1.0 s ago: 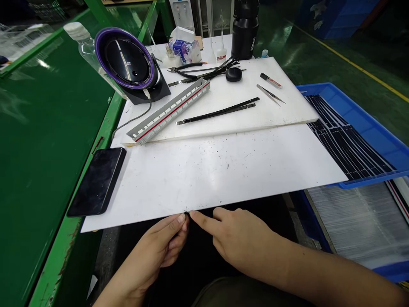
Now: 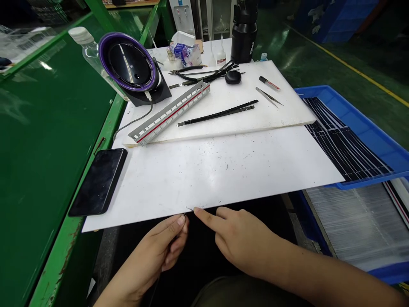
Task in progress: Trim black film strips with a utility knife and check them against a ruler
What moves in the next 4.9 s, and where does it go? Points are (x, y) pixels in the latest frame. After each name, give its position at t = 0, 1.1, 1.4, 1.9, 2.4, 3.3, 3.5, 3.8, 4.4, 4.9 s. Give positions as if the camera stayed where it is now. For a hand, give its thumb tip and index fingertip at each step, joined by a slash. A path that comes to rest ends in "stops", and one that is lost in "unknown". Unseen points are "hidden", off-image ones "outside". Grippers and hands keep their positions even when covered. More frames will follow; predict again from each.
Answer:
black film strip: (186, 217) (181, 220) (185, 214) (185, 215) (186, 214) (186, 215) (185, 214) (175, 221) (181, 213) (182, 214)
left hand: (186, 215)/(185, 233) (183, 216)/(187, 231) (185, 213)/(186, 231) (186, 213)/(184, 235) (186, 213)/(182, 235) (186, 212)/(182, 236) (184, 216)/(182, 234) (176, 215)/(185, 224) (180, 213)/(179, 233) (182, 214)/(178, 236)

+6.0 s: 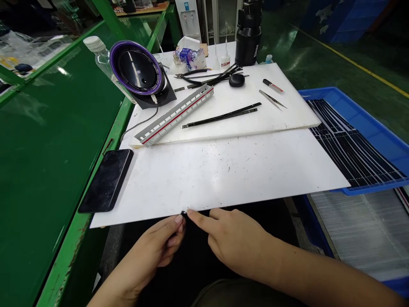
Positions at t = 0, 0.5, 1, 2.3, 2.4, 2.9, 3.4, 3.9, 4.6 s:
left hand: (183, 214)/(179, 235) (184, 214)/(179, 236) (184, 214)/(179, 236) (186, 217)/(189, 226) (185, 216)/(188, 228) (187, 217)/(187, 232) (188, 216)/(188, 231) (188, 215)/(187, 232) (189, 216)/(183, 234)

